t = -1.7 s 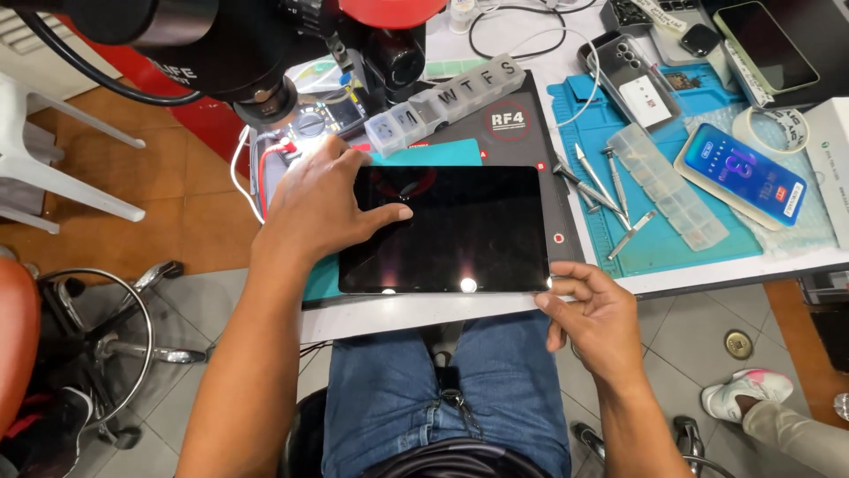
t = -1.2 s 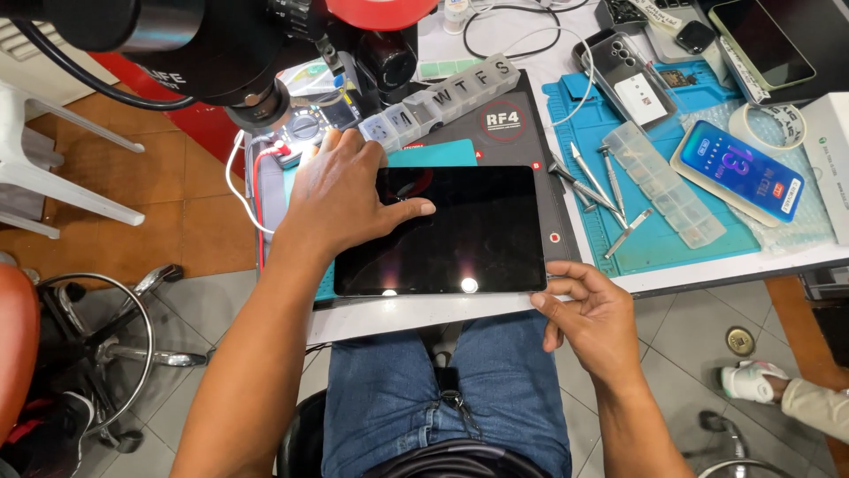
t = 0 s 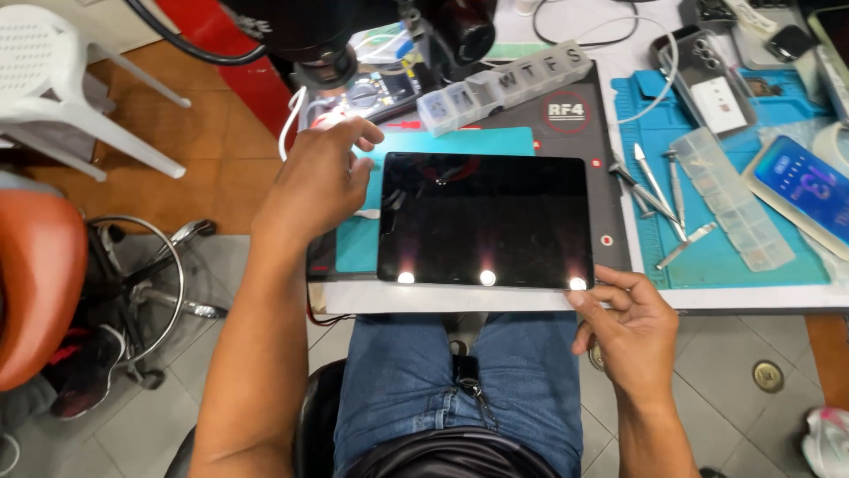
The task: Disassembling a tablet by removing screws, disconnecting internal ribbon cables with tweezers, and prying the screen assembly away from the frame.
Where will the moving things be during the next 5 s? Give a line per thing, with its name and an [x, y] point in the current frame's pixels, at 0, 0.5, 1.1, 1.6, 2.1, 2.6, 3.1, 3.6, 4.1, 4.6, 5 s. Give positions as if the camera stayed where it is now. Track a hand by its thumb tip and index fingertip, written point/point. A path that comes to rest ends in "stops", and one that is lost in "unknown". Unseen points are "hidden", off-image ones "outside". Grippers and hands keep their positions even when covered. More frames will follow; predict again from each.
left hand: [363, 162]/[377, 145] [372, 166]/[389, 154] [376, 171]/[385, 154] [378, 166]/[381, 153] [371, 168]/[380, 150] [376, 163]/[375, 160] [380, 160]/[379, 158] [379, 159]/[379, 158] [377, 149]/[381, 152] [380, 147]/[384, 147] [390, 150]/[386, 158]
right hand: [573, 295]/[592, 273] [576, 297]/[594, 276] [573, 295]/[594, 275] [569, 294]/[593, 261] [567, 294]/[597, 252] [563, 290]/[596, 247] [562, 293]/[596, 248] [563, 294]/[596, 247] [577, 296]/[601, 244] [609, 283]/[602, 242] [604, 278]/[608, 243]

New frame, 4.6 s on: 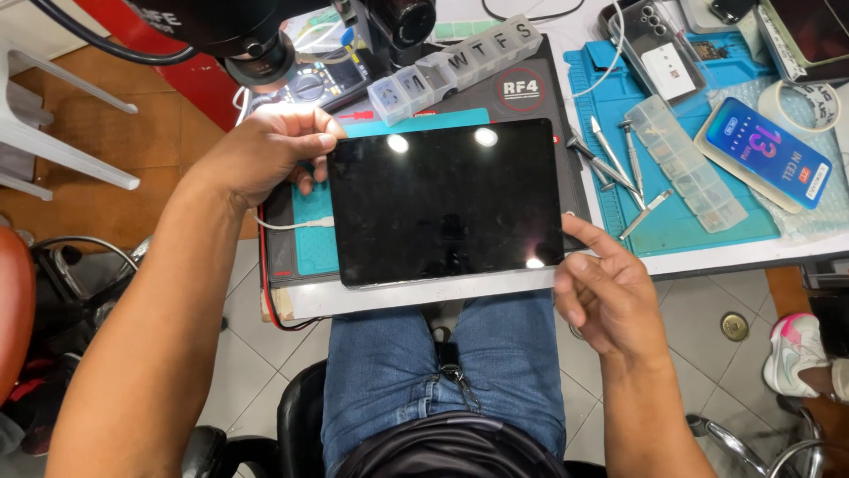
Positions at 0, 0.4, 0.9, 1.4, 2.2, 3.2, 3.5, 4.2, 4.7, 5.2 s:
left hand: [332, 141]/[336, 141] [343, 144]/[339, 152] [354, 159]/[351, 151] [355, 187]/[348, 151] [352, 199]/[343, 173] [372, 256]/[347, 207] [391, 308]/[352, 224] [391, 292]/[350, 215] stops
right hand: [573, 259]/[565, 219] [569, 255]/[570, 219] [578, 225]/[579, 200] [580, 231]/[576, 209] [591, 215]/[582, 195] [568, 226]/[575, 207] [564, 230]/[573, 211] [560, 231]/[573, 221] [560, 228]/[576, 216] [562, 232]/[580, 220]

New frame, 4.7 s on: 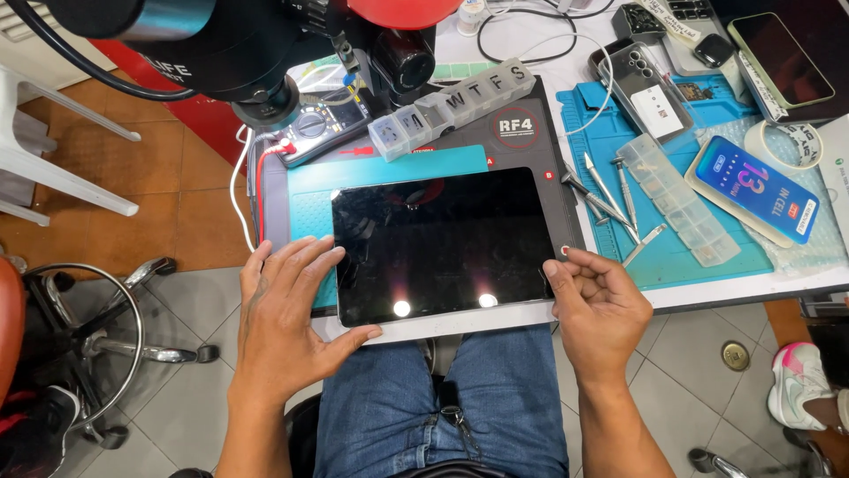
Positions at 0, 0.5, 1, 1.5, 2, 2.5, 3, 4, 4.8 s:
black tablet: [443, 247] [443, 246] [440, 244] [441, 288] [479, 323] [459, 303] [424, 260] [433, 270] [413, 276]
white charging cable: [235, 197] [235, 197] [235, 197] [235, 197] [250, 176] [432, 153] [432, 145] [470, 173] [455, 162]
left hand: [382, 328]/[342, 251] [385, 328]/[342, 251] [383, 326]/[342, 251] [371, 355]/[348, 266] [363, 314]/[398, 251] [399, 235]/[428, 191] [451, 418]/[396, 273] [379, 390]/[419, 276] [332, 178]/[322, 141]
right hand: [553, 264]/[568, 251] [554, 268]/[572, 256] [546, 264]/[567, 244] [539, 309]/[527, 278] [541, 418]/[527, 347] [398, 407]/[391, 425] [356, 382]/[342, 387] [432, 350]/[421, 355] [427, 353]/[452, 332]

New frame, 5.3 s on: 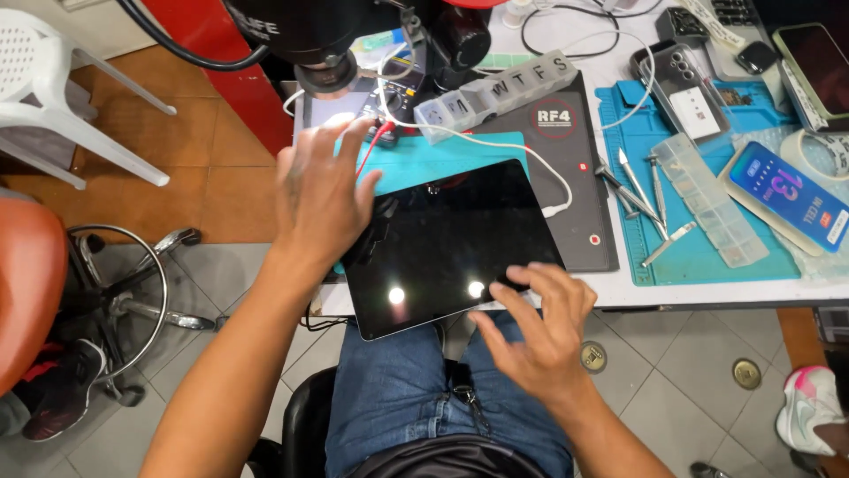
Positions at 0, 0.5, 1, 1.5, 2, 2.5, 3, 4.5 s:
translucent pill organizer with weekday letters: [495, 96] [495, 96] [487, 99] [487, 100] [485, 100] [499, 96] [609, 67] hidden
left hand: [374, 176]/[367, 121] [365, 179]/[325, 125] [402, 345]/[378, 251] [414, 344]/[392, 251] [414, 343]/[393, 250] [420, 351]/[400, 247] [425, 340]/[402, 242] [416, 335]/[407, 217]
right hand: [471, 307]/[493, 289] [544, 214]/[564, 185] [490, 121]/[467, 106] [485, 118]/[465, 102] [479, 109]/[474, 98] [514, 122]/[497, 69] [636, 105]/[642, 49] outside

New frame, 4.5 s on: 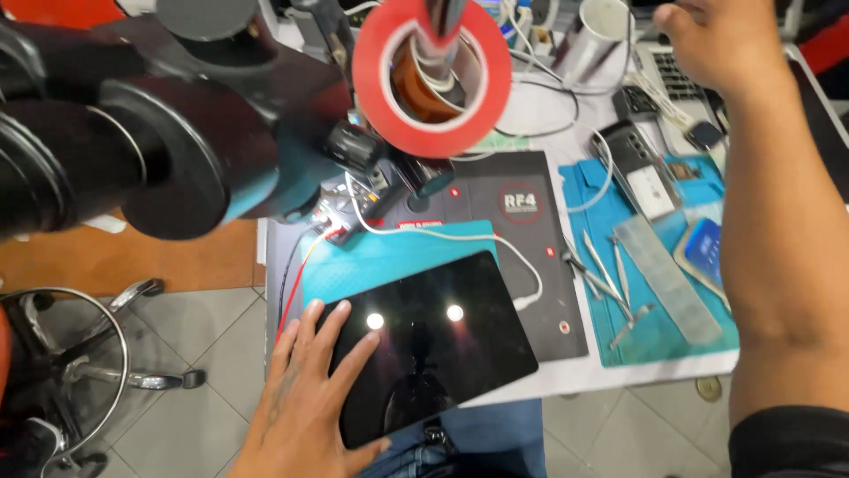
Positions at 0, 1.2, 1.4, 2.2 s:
left hand: [391, 445]/[376, 334] [408, 420]/[441, 320] [398, 422]/[443, 323] [406, 411]/[453, 326]
right hand: [664, 8]/[675, 9] [489, 400]/[510, 373] [488, 404]/[512, 375] [483, 415]/[505, 378]

